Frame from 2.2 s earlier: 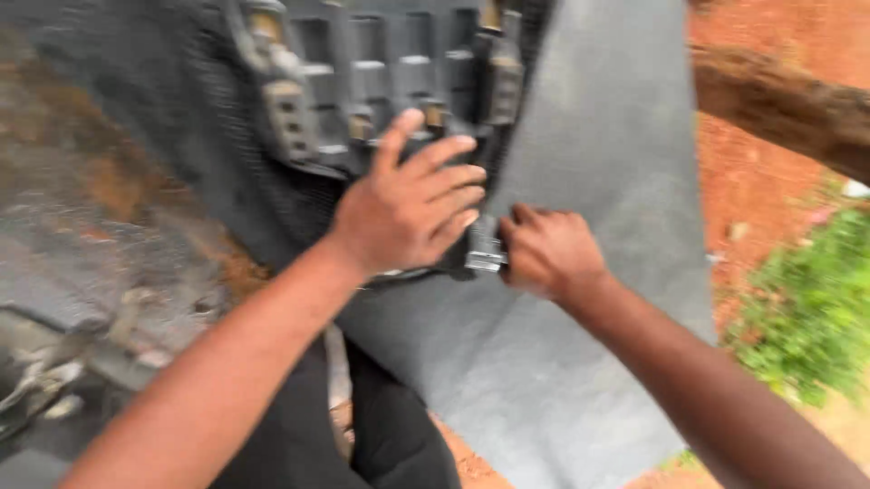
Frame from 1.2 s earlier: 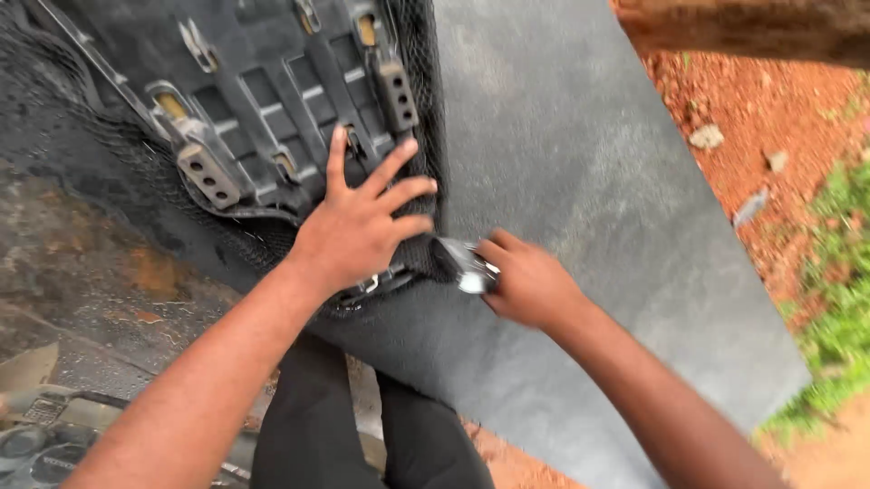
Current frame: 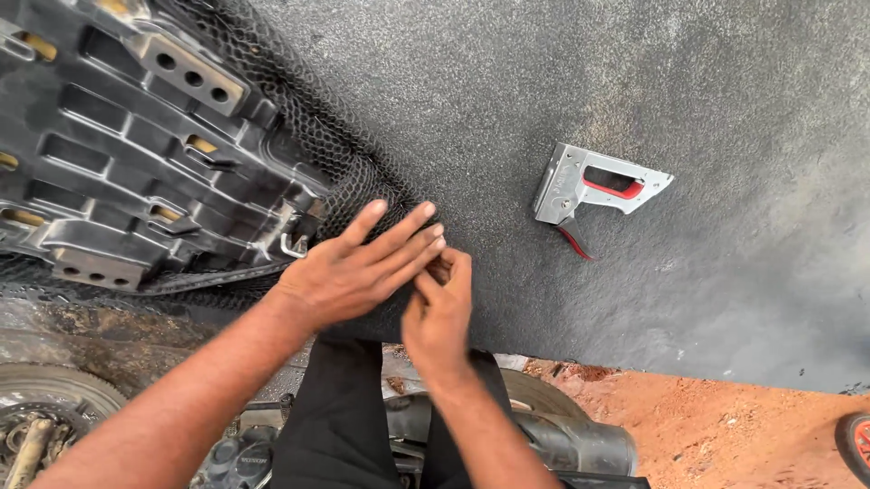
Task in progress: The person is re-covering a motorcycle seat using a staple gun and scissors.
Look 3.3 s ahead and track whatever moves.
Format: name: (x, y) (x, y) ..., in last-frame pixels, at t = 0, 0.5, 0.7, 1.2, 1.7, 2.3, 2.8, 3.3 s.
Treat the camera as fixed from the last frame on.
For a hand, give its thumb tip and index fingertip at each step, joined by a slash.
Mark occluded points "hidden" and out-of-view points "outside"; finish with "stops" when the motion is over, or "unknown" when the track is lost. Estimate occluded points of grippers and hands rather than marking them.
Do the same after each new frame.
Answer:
motorcycle seat with black mesh cover: (129, 149) (170, 166) (180, 171) (212, 185) (210, 202) (208, 213) (206, 207) (223, 219)
silver and red staple gun: (595, 187) (601, 196) (578, 225) (476, 237) (540, 258) (479, 264) (478, 275) (481, 252)
left hand: (408, 275)/(438, 234) (407, 267)/(426, 234) (406, 265)/(422, 240) (406, 282)/(393, 272) (409, 257)/(405, 242) (403, 238)/(396, 243) (255, 198)/(228, 153) (265, 191)/(236, 153)
right hand: (427, 280)/(418, 260) (573, 245)/(603, 179) (585, 281)/(588, 212) (489, 251)/(493, 227) (559, 295)/(544, 243) (500, 299)/(482, 243) (502, 311)/(483, 257) (497, 283)/(477, 232)

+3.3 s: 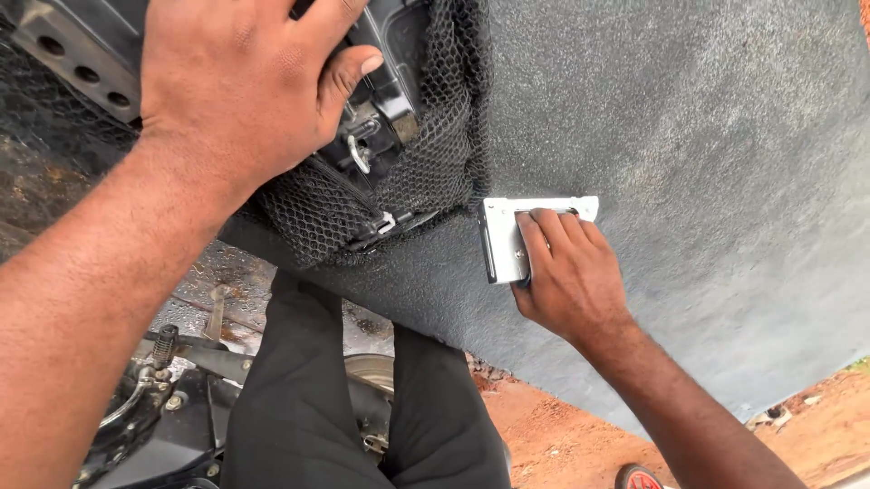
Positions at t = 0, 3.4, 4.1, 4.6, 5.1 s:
motorcycle seat with black mesh cover: (279, 75) hidden outside outside outside
silver and red staple gun: (525, 236) (450, 210) (580, 283) hidden hidden
right hand: (519, 271)/(526, 213) (445, 239)/(473, 223) (593, 268)/(615, 232) outside outside

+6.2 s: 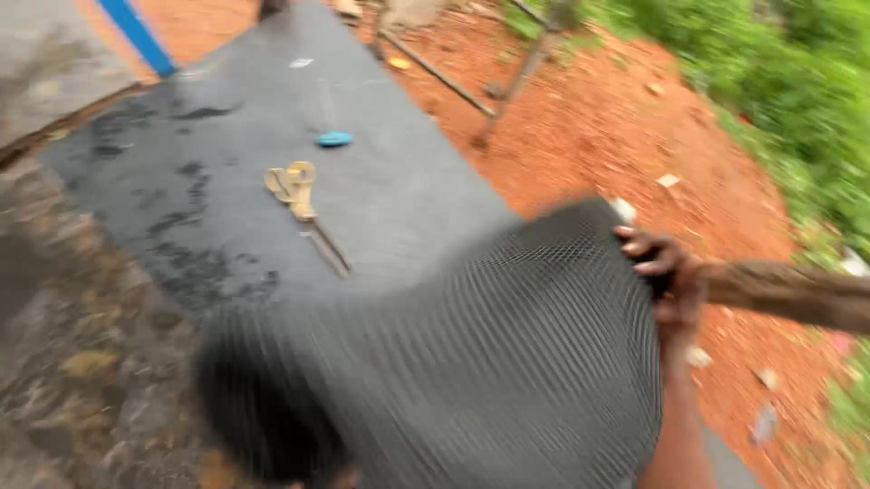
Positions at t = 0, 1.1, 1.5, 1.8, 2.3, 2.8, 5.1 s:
motorcycle seat with black mesh cover: (455, 374) (453, 332) (457, 313) (456, 325) (451, 336) stops
left hand: (336, 409)/(324, 368) (444, 382)/(410, 352) (417, 370)/(369, 370) (415, 367)/(368, 367) (446, 354)/(413, 325) (441, 339)/(408, 314) outside
right hand: (692, 272)/(637, 274) (465, 385)/(482, 352) (505, 358)/(542, 356) (501, 358)/(538, 357) (462, 362)/(488, 330) (459, 345)/(489, 314) (494, 400)/(489, 399)

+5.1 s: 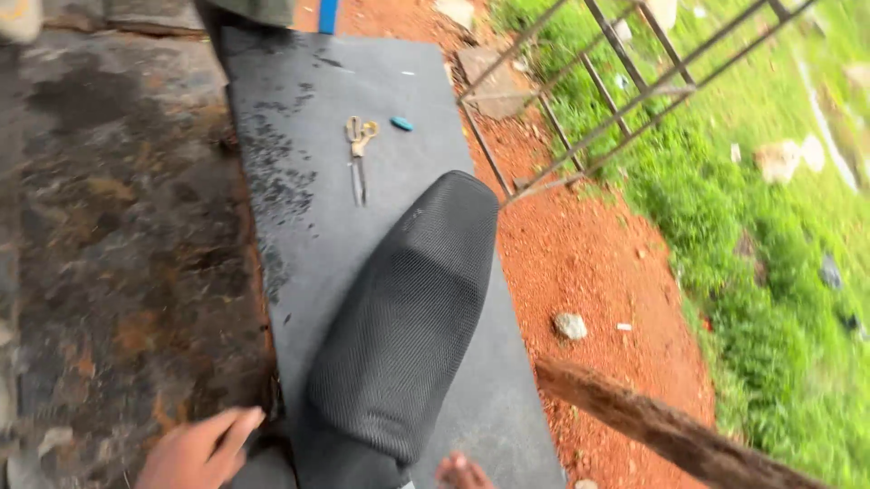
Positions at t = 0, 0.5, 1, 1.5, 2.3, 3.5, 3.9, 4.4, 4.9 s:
motorcycle seat with black mesh cover: (405, 319) (441, 335) (530, 201) (465, 289) (469, 327) stops
large brass-handled scissors: (357, 156) (357, 156) (357, 156) (357, 156) (385, 167) hidden (439, 394) (473, 398) (519, 404)
left hand: (255, 418)/(251, 432) (383, 311)/(369, 308) (439, 212)/(431, 204) (411, 284)/(383, 270) (325, 324)/(323, 298) (391, 404)/(383, 413) (456, 386)/(457, 387) (488, 378)/(483, 386) (533, 370)/(521, 380)
right hand: (467, 448)/(459, 450) (508, 367)/(499, 373) unknown

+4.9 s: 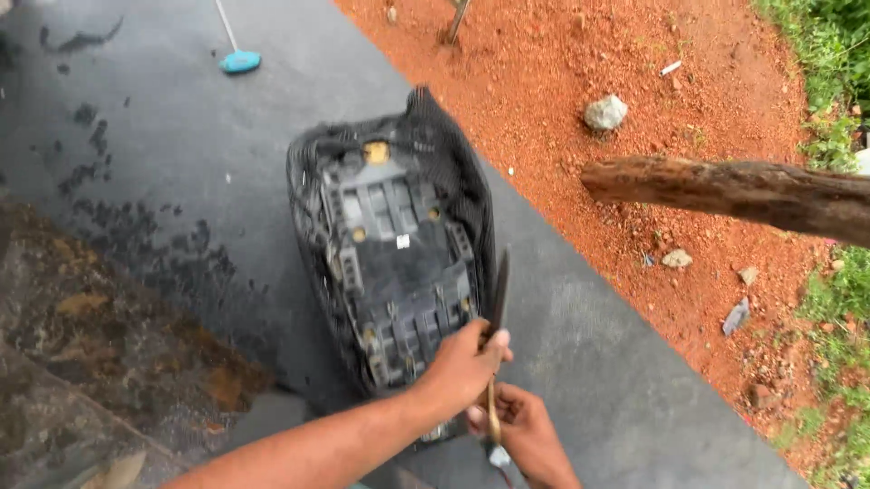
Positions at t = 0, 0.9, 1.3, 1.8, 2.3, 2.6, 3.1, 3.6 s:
motorcycle seat with black mesh cover: (401, 269) (401, 269) (401, 269) (406, 268) (361, 184) (322, 186) (403, 193) (431, 207)
large brass-handled scissors: (492, 360) (470, 218) (563, 327) (549, 310) stops
left hand: (492, 320)/(487, 327) (423, 175)/(421, 198) (333, 235)/(277, 212) (348, 240)/(316, 223) (433, 96)/(453, 57) (422, 166)/(454, 144) (474, 311)/(469, 305) (476, 320)/(468, 315)
right hand: (471, 411)/(471, 403) (506, 224)/(478, 267) (541, 353)/(555, 364) (504, 268)/(504, 272) (319, 307)/(338, 276) (147, 293)/(182, 281) (440, 346)/(447, 336) (487, 313)/(509, 297)

